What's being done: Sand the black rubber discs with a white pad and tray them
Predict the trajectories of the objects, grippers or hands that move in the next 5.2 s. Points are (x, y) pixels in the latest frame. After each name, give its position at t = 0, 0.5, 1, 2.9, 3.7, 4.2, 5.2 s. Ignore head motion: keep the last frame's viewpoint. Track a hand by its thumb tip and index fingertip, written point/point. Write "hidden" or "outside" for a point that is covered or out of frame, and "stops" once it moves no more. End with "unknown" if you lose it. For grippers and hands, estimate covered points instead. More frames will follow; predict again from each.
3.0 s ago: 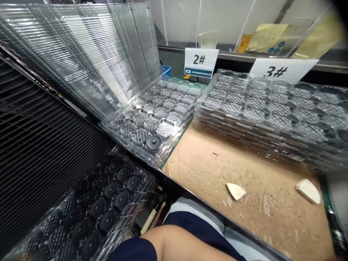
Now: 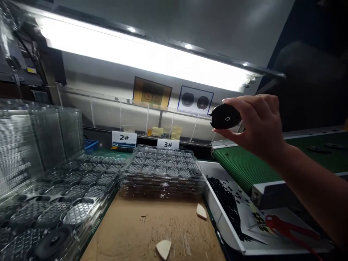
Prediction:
black rubber disc: (226, 117) outside (148, 255) outside (160, 255) (157, 259) (161, 257)
white triangular sanding pad: (164, 249) (164, 249) (164, 249) (168, 237) (164, 253) (157, 234) (162, 235)
right hand: (216, 125)/(225, 103) outside (173, 247)/(171, 245) (182, 232)/(171, 234) (163, 247)/(153, 254) (167, 235)/(156, 249) (174, 234)/(161, 246)

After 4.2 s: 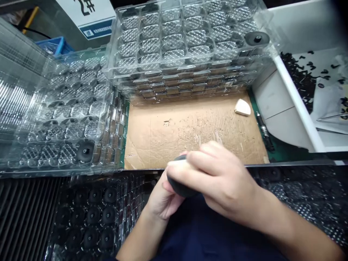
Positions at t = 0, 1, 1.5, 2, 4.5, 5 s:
black rubber disc: (182, 178) (188, 175) (190, 173) (179, 172) (181, 177) (176, 174)
white triangular sanding pad: (175, 165) (182, 167) (204, 160) (167, 148) (200, 156) (159, 191)
right hand: (194, 169)/(177, 174) (208, 166)/(185, 173) (210, 157)/(186, 161) (197, 157)/(175, 152) (203, 154)/(195, 151) (181, 180)/(165, 183)

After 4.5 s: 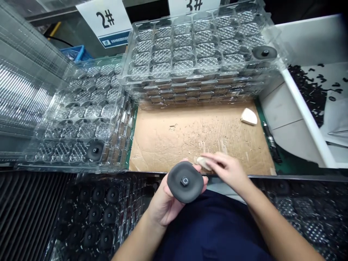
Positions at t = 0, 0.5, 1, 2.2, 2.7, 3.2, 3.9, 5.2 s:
black rubber disc: (185, 182) (181, 178) (177, 174) hidden (191, 178) (183, 172) (187, 189) (74, 150)
white triangular sanding pad: (204, 162) (163, 193) (190, 146) (195, 157) (197, 141) (206, 144) stops
right hand: (206, 160)/(199, 157) (186, 184)/(169, 186) (197, 153)/(185, 151) (217, 169)/(199, 163) (205, 143)/(192, 138) (196, 154)/(192, 155) (184, 199)/(180, 192) (222, 161)/(213, 161)

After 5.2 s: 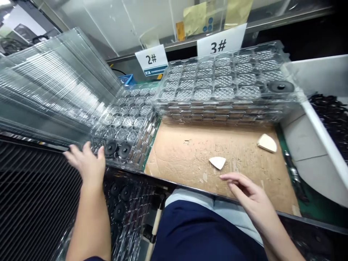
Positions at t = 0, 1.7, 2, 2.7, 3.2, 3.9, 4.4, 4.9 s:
black rubber disc: hidden hidden hidden (211, 184) (200, 175) (188, 180) (201, 188) (195, 201)
white triangular sanding pad: (217, 162) (217, 162) (217, 162) (217, 162) (239, 172) (187, 194) (207, 181) (179, 180)
left hand: (103, 145)/(94, 142) (184, 152)/(188, 149) (187, 159)/(190, 153) (210, 186)/(210, 171) (193, 174)/(198, 164) (189, 188)/(194, 166) (189, 195)/(202, 172) (190, 191)/(204, 183)

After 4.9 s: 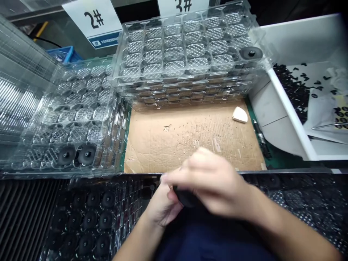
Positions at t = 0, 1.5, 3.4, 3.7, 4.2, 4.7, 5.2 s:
black rubber disc: (188, 195) (188, 183) (179, 182) (167, 162) (171, 170) (172, 177) (181, 180)
white triangular sanding pad: (165, 178) (177, 163) (159, 166) (196, 172) (176, 183) (163, 157) (188, 193)
left hand: (180, 188)/(193, 171) (183, 189)/(189, 164) (175, 182)/(179, 154) (154, 170)/(165, 149) (173, 176)/(173, 154) (187, 184)/(187, 159) (178, 195)/(183, 159)
right hand: (186, 178)/(167, 181) (197, 165)/(178, 166) (187, 163)/(169, 163) (200, 167)/(195, 166) (169, 177)/(159, 179) (183, 171)/(167, 160) (199, 195)/(183, 192)

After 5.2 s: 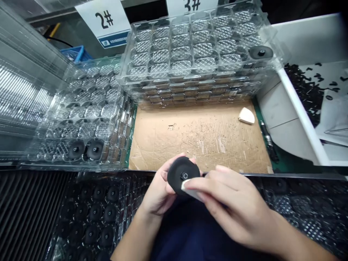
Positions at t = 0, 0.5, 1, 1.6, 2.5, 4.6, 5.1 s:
black rubber disc: (184, 177) (188, 187) (199, 192) (183, 163) (182, 160) hidden (174, 176)
white triangular sanding pad: (190, 190) (212, 156) (189, 164) (198, 169) (208, 147) hidden (203, 158)
left hand: (180, 191)/(186, 156) (180, 198)/(191, 164) (188, 193)/(198, 164) (182, 184)/(176, 148) (174, 171)/(182, 147) unknown
right hand: (202, 192)/(186, 188) (216, 156)/(207, 149) (218, 176)/(201, 166) (207, 173)/(193, 168) (209, 152)/(201, 144) (181, 177)/(167, 179) (208, 152)/(203, 147)

